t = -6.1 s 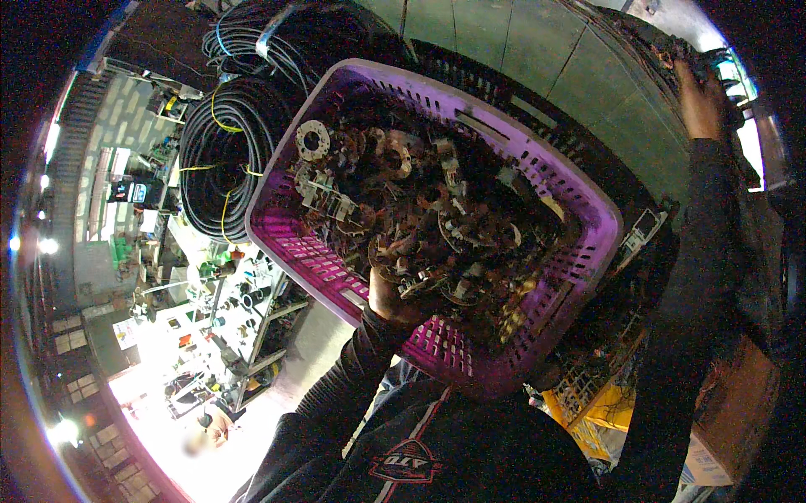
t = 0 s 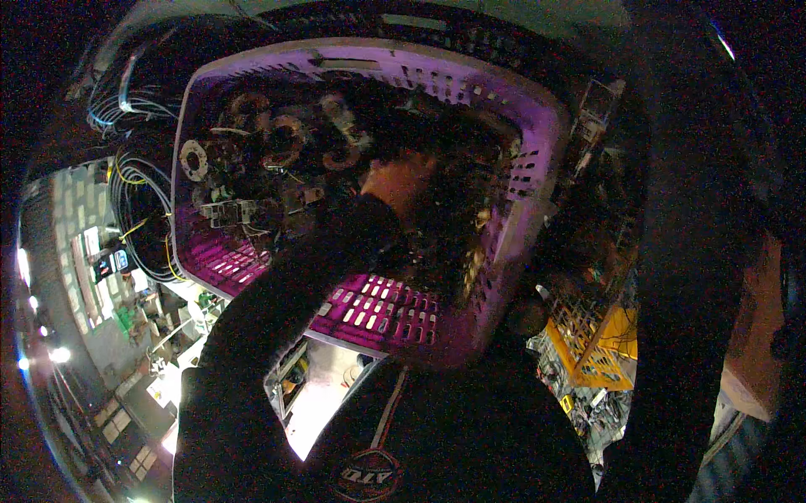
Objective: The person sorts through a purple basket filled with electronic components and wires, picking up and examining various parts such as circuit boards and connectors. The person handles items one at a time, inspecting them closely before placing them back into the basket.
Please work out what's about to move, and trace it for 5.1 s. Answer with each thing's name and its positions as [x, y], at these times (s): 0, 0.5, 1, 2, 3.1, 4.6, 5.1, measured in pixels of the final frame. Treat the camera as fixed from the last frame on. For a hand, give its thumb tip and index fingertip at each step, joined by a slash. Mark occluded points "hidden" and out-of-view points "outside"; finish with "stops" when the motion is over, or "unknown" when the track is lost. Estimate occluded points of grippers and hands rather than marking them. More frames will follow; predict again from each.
left hand: [424, 181]/[441, 154] [422, 293]/[440, 263] [444, 152]/[438, 133] [456, 178]/[444, 173] [437, 216]/[428, 175] [453, 239]/[430, 207] [436, 247]/[425, 212]

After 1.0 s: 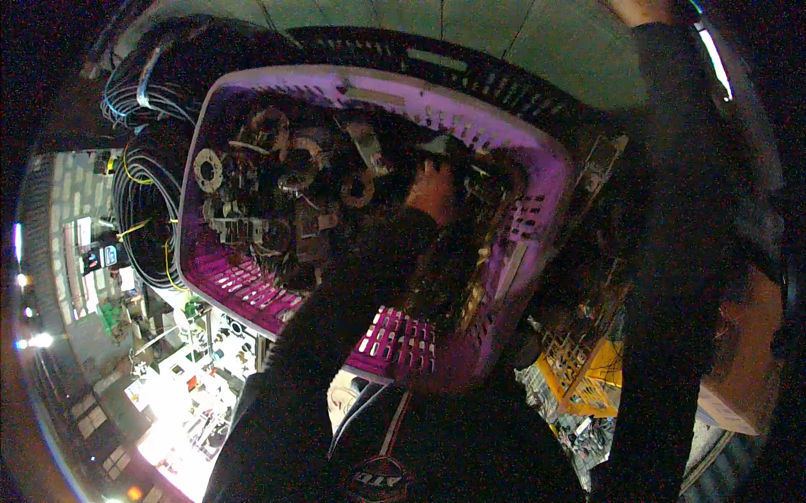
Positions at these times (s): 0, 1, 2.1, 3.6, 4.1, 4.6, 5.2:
left hand: [446, 187]/[442, 167] [455, 212]/[443, 206] [436, 249]/[430, 209] [451, 273]/[430, 240] [433, 278]/[424, 244] [452, 273]/[444, 240] [427, 276]/[430, 252]

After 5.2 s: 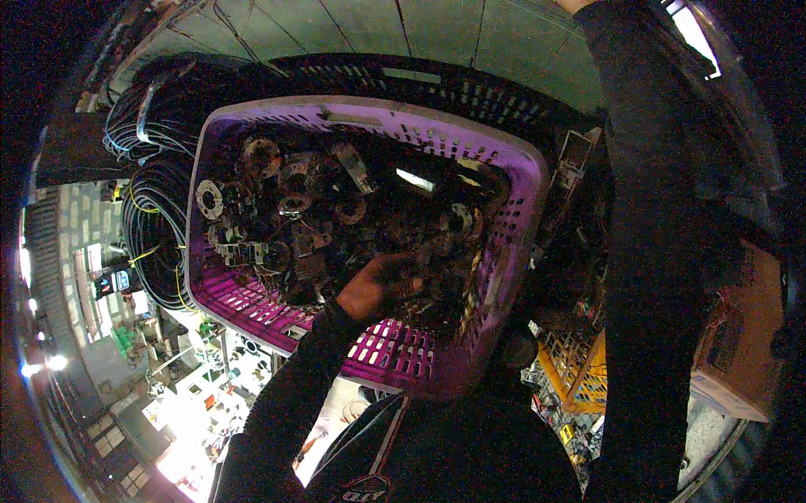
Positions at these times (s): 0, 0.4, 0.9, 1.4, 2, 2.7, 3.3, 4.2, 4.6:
flat gray metal bracket: [354, 167] [354, 167] [354, 167] [354, 167] [377, 194] [416, 239] hidden hidden hidden
dark rounded metal plate: hidden hidden [417, 170] [537, 227] [589, 219] [589, 219] [589, 219] [617, 199] [609, 210]
left hand: [421, 285]/[424, 262] [426, 297]/[429, 273] [424, 203]/[433, 178] [517, 279]/[497, 219] [410, 186]/[365, 146] [473, 272]/[475, 231] [486, 229]/[440, 185] [614, 231]/[629, 183] [381, 181]/[377, 157]

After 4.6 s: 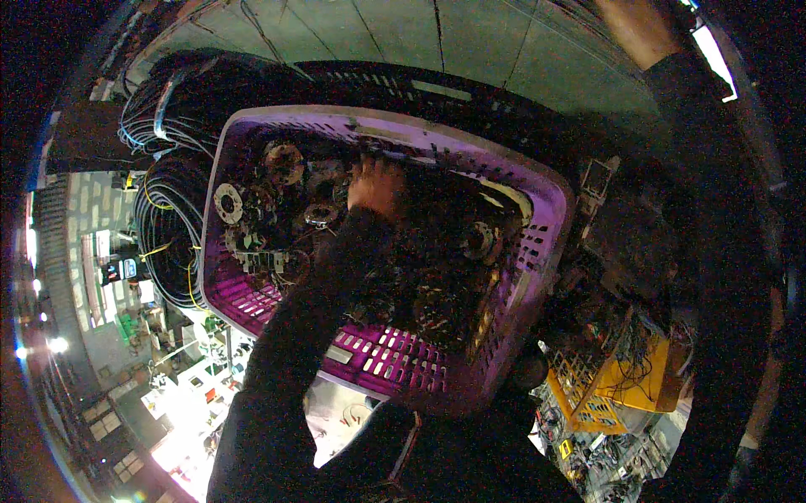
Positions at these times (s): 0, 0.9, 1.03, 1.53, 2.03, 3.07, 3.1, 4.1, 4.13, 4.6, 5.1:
silver ring-shaped brush holder plate: hidden [434, 244] [432, 251] [364, 265] [386, 245] [395, 255] [396, 255] [397, 254] [398, 256] [427, 182] outside
left hand: [400, 192]/[397, 167] [424, 252]/[416, 216] [424, 262]/[412, 223] [294, 240]/[335, 194] [301, 195]/[387, 124] [297, 217]/[411, 157] [297, 214]/[413, 155] [281, 230]/[418, 150] [282, 234]/[417, 152] [319, 140]/[422, 95] outside

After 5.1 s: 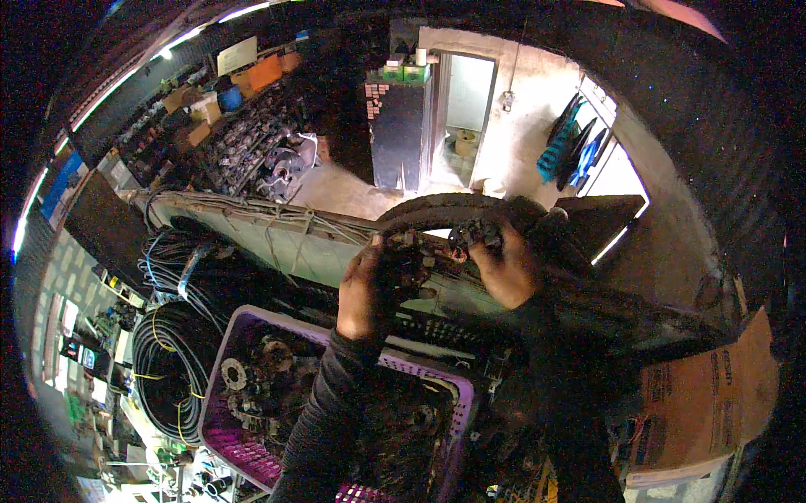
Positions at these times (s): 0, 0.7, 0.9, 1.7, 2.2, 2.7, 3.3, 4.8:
dark brush holder with copper wires: [475, 239] [515, 201] [529, 199] [529, 210] [532, 213] [531, 217] stops
silver ring-shaped brush holder plate: [405, 258] [447, 204] [459, 198] [478, 212] stops
left hand: [373, 240]/[404, 234] [455, 233]/[438, 166] [468, 225]/[459, 165] [481, 229]/[480, 183] [480, 241]/[473, 188] [479, 249]/[484, 182] [481, 252]/[484, 191] [477, 246]/[490, 178]
right hand: [470, 236]/[475, 217] [509, 206]/[506, 191] [522, 206]/[517, 191] [519, 239]/[533, 183] [518, 239]/[532, 186] [520, 238]/[531, 190] [520, 243]/[529, 197] [519, 248]/[535, 199]

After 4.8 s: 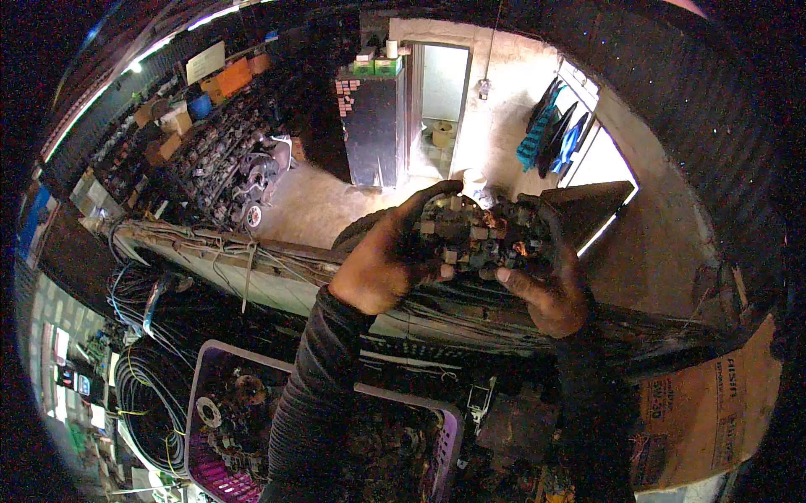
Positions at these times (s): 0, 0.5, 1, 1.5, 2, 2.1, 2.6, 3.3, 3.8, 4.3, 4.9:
dark brush holder with copper wires: [516, 235] [514, 242] [507, 258] [466, 290] [457, 283] [457, 282] [452, 283] [459, 272] [449, 266] [468, 260] [468, 256]
silver ring-shaped brush holder plate: [452, 231] [448, 236] [419, 267] [386, 302] [365, 342] [362, 350] [356, 376] [344, 393] [297, 433] [285, 453] [285, 449]
left hand: [448, 272]/[460, 185] [464, 275]/[453, 196] [450, 303]/[400, 217] [423, 331]/[375, 267] [398, 366]/[344, 312] [394, 371]/[343, 318] [396, 397]/[349, 344] [285, 396]/[344, 353] [239, 431]/[300, 391] [228, 438]/[283, 395] [229, 430]/[272, 391]
right hand: [499, 271]/[517, 206] [497, 281]/[518, 204] [486, 291]/[501, 220] [427, 320]/[463, 246] [433, 308]/[469, 245] [432, 307]/[467, 246] [421, 311]/[462, 244] [424, 300]/[472, 228] [430, 291]/[458, 223] [442, 283]/[471, 222] [454, 285]/[474, 225]

